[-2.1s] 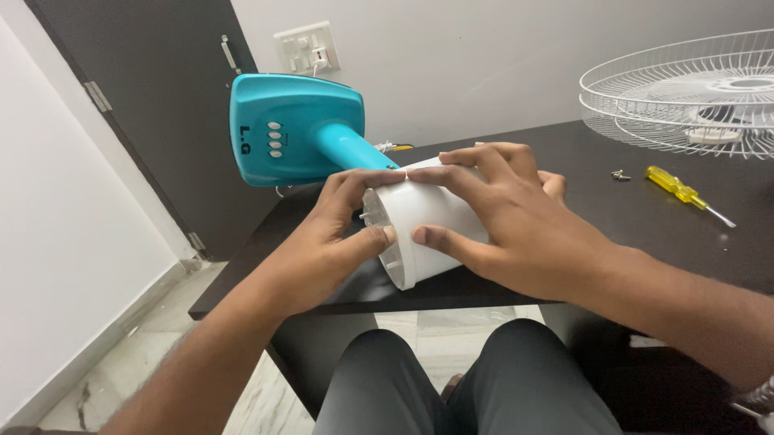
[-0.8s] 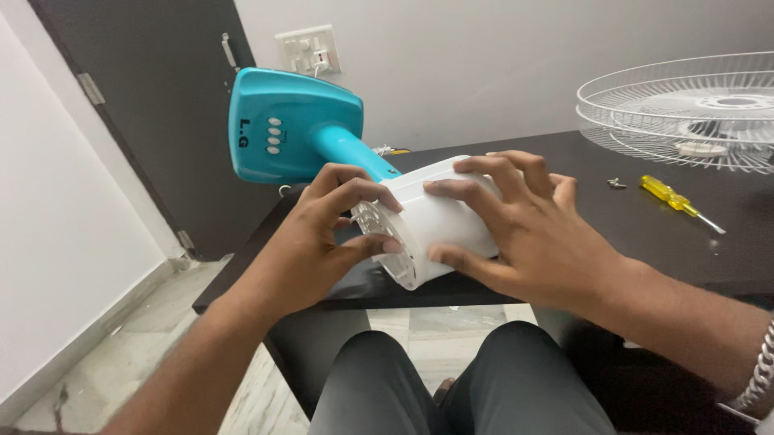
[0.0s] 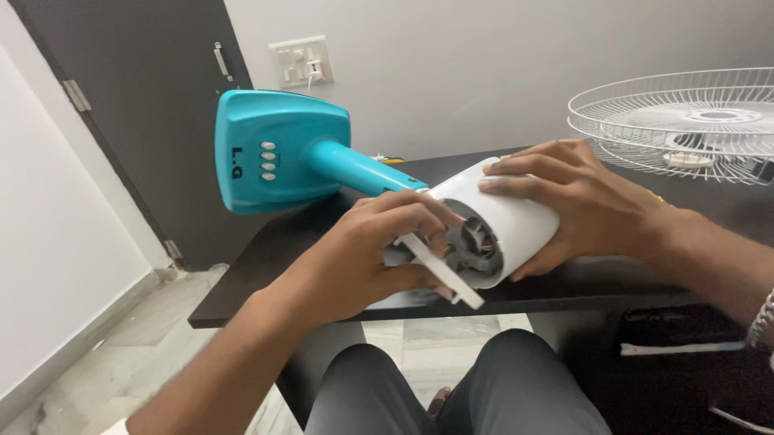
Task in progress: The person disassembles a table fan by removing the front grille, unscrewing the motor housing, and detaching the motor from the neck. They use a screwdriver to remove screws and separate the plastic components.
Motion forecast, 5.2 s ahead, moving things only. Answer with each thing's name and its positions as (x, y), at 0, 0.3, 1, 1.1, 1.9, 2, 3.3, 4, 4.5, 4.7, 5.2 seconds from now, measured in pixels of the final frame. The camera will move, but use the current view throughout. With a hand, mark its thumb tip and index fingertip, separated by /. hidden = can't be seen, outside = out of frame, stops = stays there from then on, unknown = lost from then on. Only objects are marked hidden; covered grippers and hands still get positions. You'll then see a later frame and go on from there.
teal table fan body with motor: (339, 163) (334, 164) (317, 164) (308, 170) (277, 187) (279, 189) (269, 201) (277, 196) (282, 193) (281, 195) (275, 199)
white perforated motor cover plate: (438, 268) (484, 251) (499, 248) (505, 245) (518, 223) (525, 222) (645, 203) (707, 125) outside (759, 44) (672, 101)
white cylindrical motor housing: (498, 220) (536, 202) (537, 183) (530, 179) (495, 154) (495, 150) (489, 167) (496, 166) (498, 164) (495, 164) (491, 164)
left hand: (445, 288)/(441, 251) (433, 268)/(464, 155) (418, 225)/(410, 176) (415, 229)/(403, 180) (403, 223)/(371, 188) (402, 223)/(375, 187) (472, 201)/(466, 120) (485, 180)/(480, 130) stops
right hand: (522, 283)/(486, 191) (568, 267)/(523, 173) (555, 278)/(553, 251) (561, 269)/(560, 245) (560, 200)/(546, 222) (571, 193)/(550, 217) (718, 154)/(667, 191) outside/(773, 141) outside outside (718, 125)/(717, 112)

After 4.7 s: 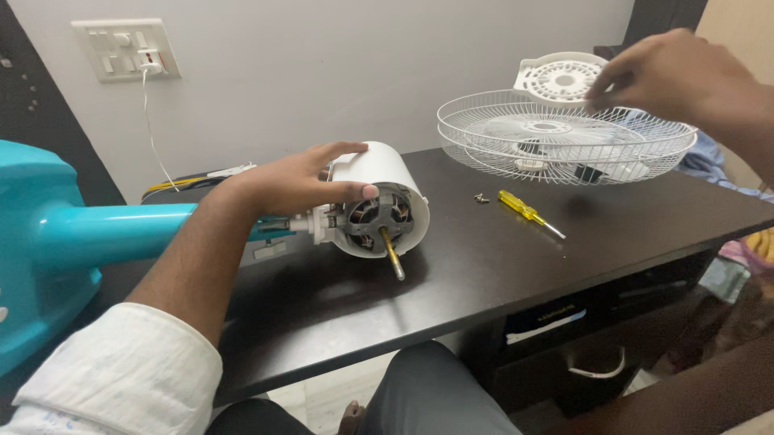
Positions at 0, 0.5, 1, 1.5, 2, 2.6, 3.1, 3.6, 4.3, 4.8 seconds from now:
teal table fan body with motor: (115, 233) (106, 238) (112, 234) (128, 231) (141, 224) (189, 181) (198, 163) (163, 158) (212, 168) (181, 153)
white perforated motor cover plate: (564, 80) (512, 121) (519, 129) stops
white cylindrical motor housing: (377, 180) (374, 180) (378, 178) (376, 180) (383, 177) (401, 209) (381, 226) (373, 230) (363, 216) (300, 195)
small white oscillation knob: hidden hidden hidden hidden hidden hidden hidden (420, 254) (421, 238) (362, 206)
left hand: (374, 196)/(361, 145) (369, 196)/(358, 147) (372, 197)/(355, 146) (340, 254)/(298, 192) (293, 248)/(296, 204) (308, 237)/(322, 200) (283, 234)/(302, 188) (350, 203)/(349, 160) (239, 169)/(265, 200) (197, 148)/(252, 169)
right hand: (595, 116)/(601, 100) (542, 140)/(540, 129) (500, 108)/(509, 95) (384, 164)/(391, 148) (389, 151)/(403, 168) (439, 201)/(451, 179) (416, 257)/(454, 208) (406, 270)/(432, 265) (411, 250)/(433, 244) (349, 218)/(374, 203)

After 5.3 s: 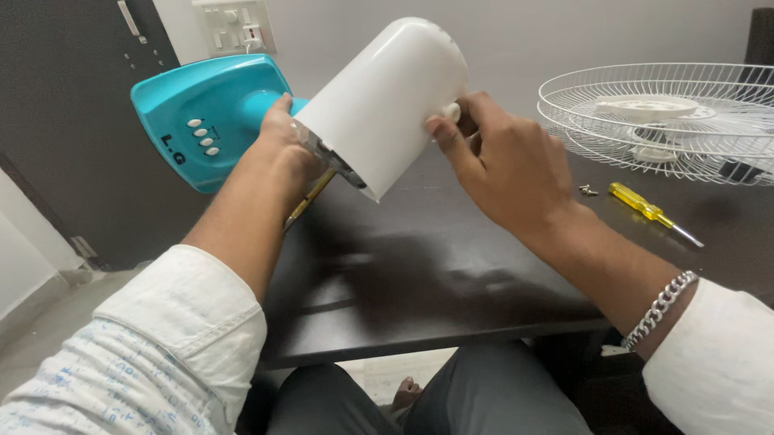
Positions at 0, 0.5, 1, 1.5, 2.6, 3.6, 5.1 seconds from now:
white cylindrical motor housing: (385, 106) (396, 106) (394, 111) (396, 125) (401, 148) (395, 148) (391, 155)
small white oscillation knob: (450, 112) (452, 119) (454, 126) (457, 141) (458, 162) (450, 168) (446, 175)
left hand: (289, 92)/(335, 118) (288, 90)/(345, 112) (284, 88)/(341, 115) (285, 94)/(340, 121) (291, 106)/(334, 129) (286, 107)/(327, 129) (283, 112)/(328, 137)
right hand: (435, 122)/(453, 125) (450, 104)/(466, 158) (454, 145)/(466, 114) (453, 145)/(468, 136) (452, 174)/(478, 173) (444, 181)/(456, 159) (440, 189)/(459, 161)

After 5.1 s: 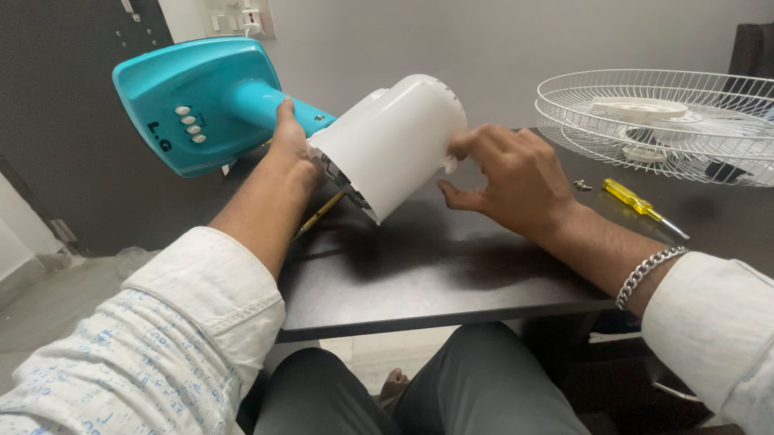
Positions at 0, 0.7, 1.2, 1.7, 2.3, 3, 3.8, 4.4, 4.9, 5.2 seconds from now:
small white oscillation knob: (449, 166) (449, 167) (451, 167) (450, 167) (449, 170) (450, 170) (450, 169) (450, 210) (490, 213) (513, 214)
right hand: (442, 179)/(461, 152) (444, 177)/(457, 159) (443, 175)/(458, 158) (439, 179)/(457, 149) (444, 179)/(457, 158) (443, 177)/(464, 168) (444, 182)/(466, 159) (447, 178)/(466, 178) (457, 221)/(475, 204) (524, 219)/(516, 210)

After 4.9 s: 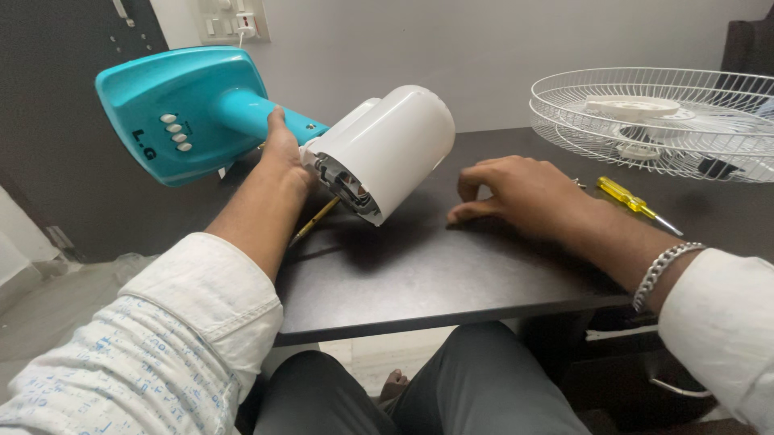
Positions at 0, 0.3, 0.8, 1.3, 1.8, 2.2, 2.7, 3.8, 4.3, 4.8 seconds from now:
small white oscillation knob: (484, 214) (506, 215) (577, 190) (576, 179) stops
small metal screws: (578, 184) (578, 184) (578, 184) (578, 184) (578, 184) (544, 185) (608, 201) hidden hidden hidden
right hand: (451, 222)/(469, 205) (517, 220)/(510, 211) (591, 193)/(588, 186) (592, 183)/(589, 179) (578, 180)/(575, 171) (556, 184)/(548, 181) (622, 183)/(602, 178) (598, 197)/(590, 190) (594, 159)/(580, 159) (590, 185)/(569, 172)

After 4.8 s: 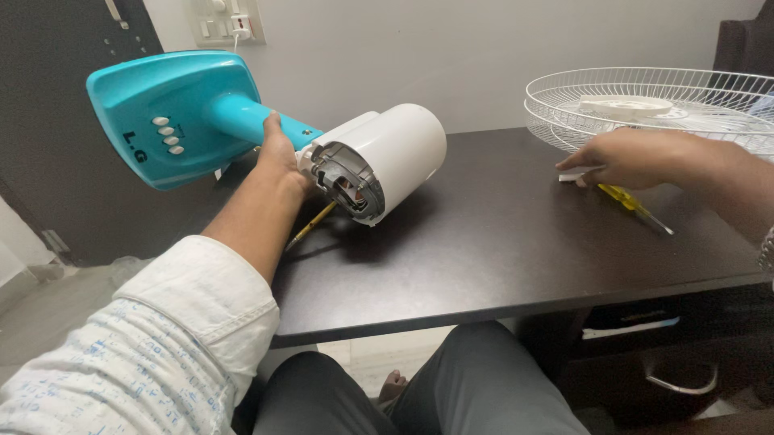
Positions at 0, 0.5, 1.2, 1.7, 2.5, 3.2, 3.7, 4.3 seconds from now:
teal table fan body with motor: (244, 116) (246, 116) (247, 118) (245, 117) (244, 122) (252, 107) (258, 85) (238, 116)
white cylindrical motor housing: (387, 156) (387, 156) (389, 157) (389, 157) (400, 157) (405, 115) (469, 77) (636, 25)
yellow screwdriver: (630, 202) (634, 203) (667, 208) (640, 208) hidden hidden hidden (635, 210)
left hand: (271, 114)/(313, 136) (271, 111)/(308, 133) (273, 112)/(315, 132) (273, 112)/(313, 132) (277, 118)/(318, 137) (279, 98)/(335, 111) (286, 91)/(332, 106) (271, 114)/(303, 129)
right hand: (585, 184)/(564, 171) (598, 185)/(580, 177) (658, 215)/(654, 199) (632, 215)/(631, 201) (484, 197)/(506, 157) (427, 90)/(436, 107) (466, 62)/(520, 65) outside

